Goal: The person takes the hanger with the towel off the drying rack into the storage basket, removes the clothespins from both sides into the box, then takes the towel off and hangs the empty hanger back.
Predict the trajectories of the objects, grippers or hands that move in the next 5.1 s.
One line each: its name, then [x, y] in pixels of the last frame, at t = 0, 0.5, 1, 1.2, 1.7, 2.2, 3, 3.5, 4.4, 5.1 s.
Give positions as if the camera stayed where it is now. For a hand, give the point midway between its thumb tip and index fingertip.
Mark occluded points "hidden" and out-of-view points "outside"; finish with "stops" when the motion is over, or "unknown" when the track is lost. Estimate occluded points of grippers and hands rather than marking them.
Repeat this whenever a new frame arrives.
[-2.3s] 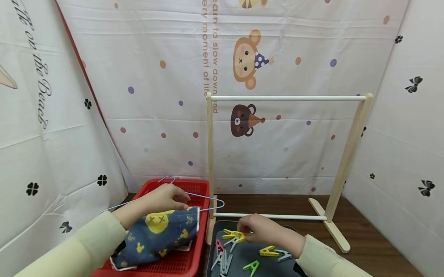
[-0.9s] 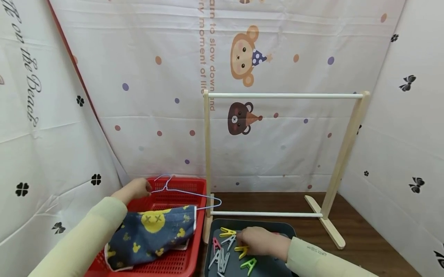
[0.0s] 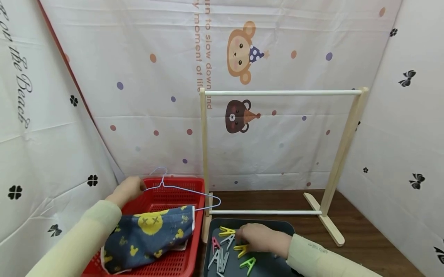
light blue wire hanger: [162, 197] [161, 193] [161, 192] [162, 191] [164, 187] [164, 185] [166, 176] [164, 170] [164, 172] [167, 174]
blue and yellow patterned towel: [149, 236] [148, 236] [149, 236] [148, 236] [148, 234] [149, 232] [151, 224] stops
left hand: [141, 193] [140, 187] [139, 187] [139, 188] [141, 180] [141, 179] [150, 197] [152, 201] [149, 202] [150, 191]
right hand: [242, 252] [238, 232] [215, 198] [202, 188] [197, 188] [199, 186] [203, 177] [202, 171] [204, 174] [205, 178]

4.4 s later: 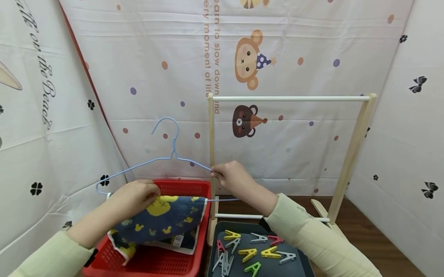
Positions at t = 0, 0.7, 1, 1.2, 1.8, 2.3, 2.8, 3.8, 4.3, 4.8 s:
light blue wire hanger: [173, 173] [175, 175] [175, 179] [175, 181] [178, 191] [185, 189] [177, 191] [167, 199] [172, 190] [174, 195]
blue and yellow patterned towel: [159, 221] [158, 220] [162, 217] [161, 216] [159, 205] [159, 197] [160, 198] [167, 215] [163, 205] [163, 199]
left hand: [157, 202] [159, 190] [156, 183] [155, 181] [151, 166] [143, 155] [149, 155] [167, 163] [154, 159] [145, 151]
right hand: [210, 176] [212, 180] [211, 183] [211, 186] [211, 193] [217, 195] [209, 196] [201, 205] [207, 196] [209, 202]

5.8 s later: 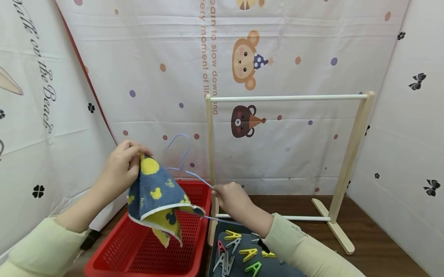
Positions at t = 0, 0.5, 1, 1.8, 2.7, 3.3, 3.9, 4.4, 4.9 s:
light blue wire hanger: [180, 187] [190, 175] [195, 164] [178, 182] [177, 188] [196, 172] [232, 170] [271, 179] [301, 175]
blue and yellow patterned towel: [159, 198] [155, 202] [162, 204] [164, 232] [167, 232] [164, 232] [156, 234] [158, 238] [159, 240]
left hand: [143, 156] [135, 165] [136, 193] [169, 199] [169, 198] [154, 201] [155, 205] [162, 212] unknown
right hand: [213, 195] [221, 181] [227, 172] [216, 189] [214, 194] [233, 179] [272, 177] [315, 185] [349, 186]

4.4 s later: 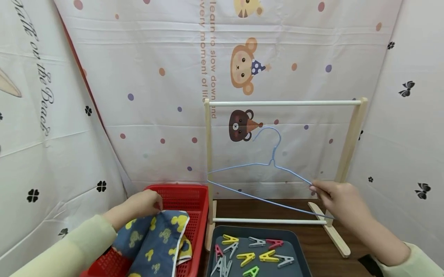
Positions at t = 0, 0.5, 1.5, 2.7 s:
light blue wire hanger: [269, 182] [298, 177] [338, 142] [332, 153]
right hand: [312, 188] [345, 188] [388, 150] [379, 160]

